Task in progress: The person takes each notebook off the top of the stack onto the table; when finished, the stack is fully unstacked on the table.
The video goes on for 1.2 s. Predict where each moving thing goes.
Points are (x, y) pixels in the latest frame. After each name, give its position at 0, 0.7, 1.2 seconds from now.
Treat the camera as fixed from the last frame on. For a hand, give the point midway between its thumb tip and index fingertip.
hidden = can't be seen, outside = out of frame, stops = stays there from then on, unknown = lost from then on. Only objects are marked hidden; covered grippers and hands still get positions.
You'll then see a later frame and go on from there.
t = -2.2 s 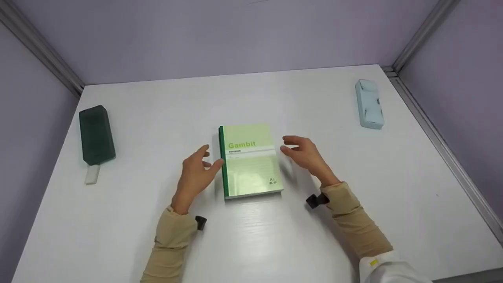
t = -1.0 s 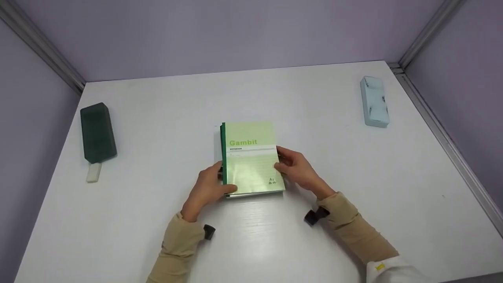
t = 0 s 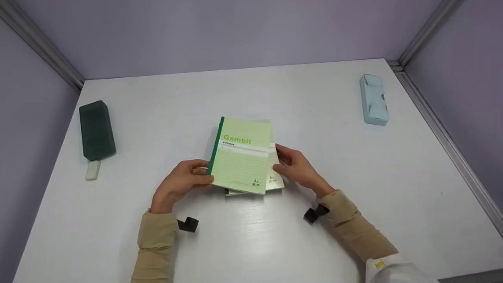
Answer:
green Gambit notebook: (241, 155) (237, 146) (218, 124)
left hand: (215, 171) (210, 159) (194, 140)

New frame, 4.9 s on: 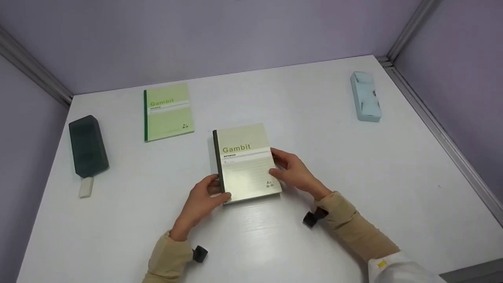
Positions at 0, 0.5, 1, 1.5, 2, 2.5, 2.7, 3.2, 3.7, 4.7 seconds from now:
beige Gambit notebook: (246, 162) (246, 162) (246, 161) (242, 160) (240, 160) (238, 159) (237, 158) (229, 142) (216, 106) (222, 100)
left hand: (226, 183) (228, 186) (226, 186) (219, 187) (215, 187) (211, 180) (209, 177) (200, 160) (194, 130) (206, 116)

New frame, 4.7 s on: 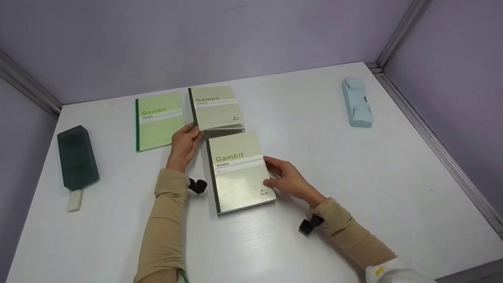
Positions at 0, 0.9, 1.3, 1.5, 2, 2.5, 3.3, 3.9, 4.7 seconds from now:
beige Gambit notebook: (240, 171) (240, 171) (240, 171) (240, 171) (240, 171) (240, 171) (243, 167) (248, 169) (247, 162)
left hand: (199, 125) (201, 129) (199, 132) (199, 147) (219, 187) (220, 192) stops
right hand: (265, 168) (264, 168) (265, 168) (264, 168) (264, 167) (264, 168) (271, 179) (276, 184) (278, 169)

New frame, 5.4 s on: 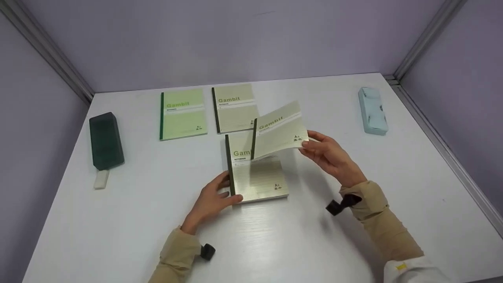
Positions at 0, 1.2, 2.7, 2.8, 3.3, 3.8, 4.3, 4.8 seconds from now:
beige Gambit notebook: (279, 132) (293, 100) (281, 101) stops
right hand: (302, 137) (312, 107) (309, 117) (310, 116) (298, 123) (287, 171) (285, 184) (286, 186)

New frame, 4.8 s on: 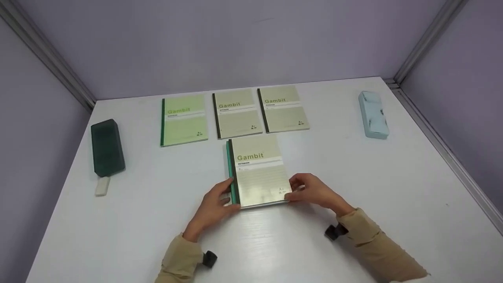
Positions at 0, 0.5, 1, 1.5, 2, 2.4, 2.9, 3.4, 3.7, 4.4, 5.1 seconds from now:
beige Gambit notebook: (260, 170) (263, 169) (263, 169) (269, 155) (290, 130) (321, 105) (338, 101) (333, 104) (329, 104) stops
right hand: (287, 191) (290, 189) (289, 183) (298, 159) (317, 134) (345, 113) (358, 104) (356, 111) (355, 114) unknown

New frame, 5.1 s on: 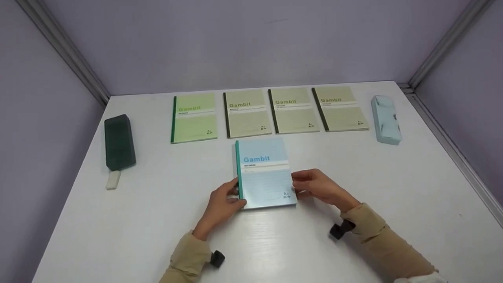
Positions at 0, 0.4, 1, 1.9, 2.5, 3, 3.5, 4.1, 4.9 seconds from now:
light blue Gambit notebook: (265, 172) (263, 173) (265, 172) (259, 173) (227, 150) (198, 168) (194, 181) stops
left hand: (243, 186) (240, 187) (241, 193) (231, 190) (201, 172) (171, 191) (168, 205) (188, 198) (241, 197)

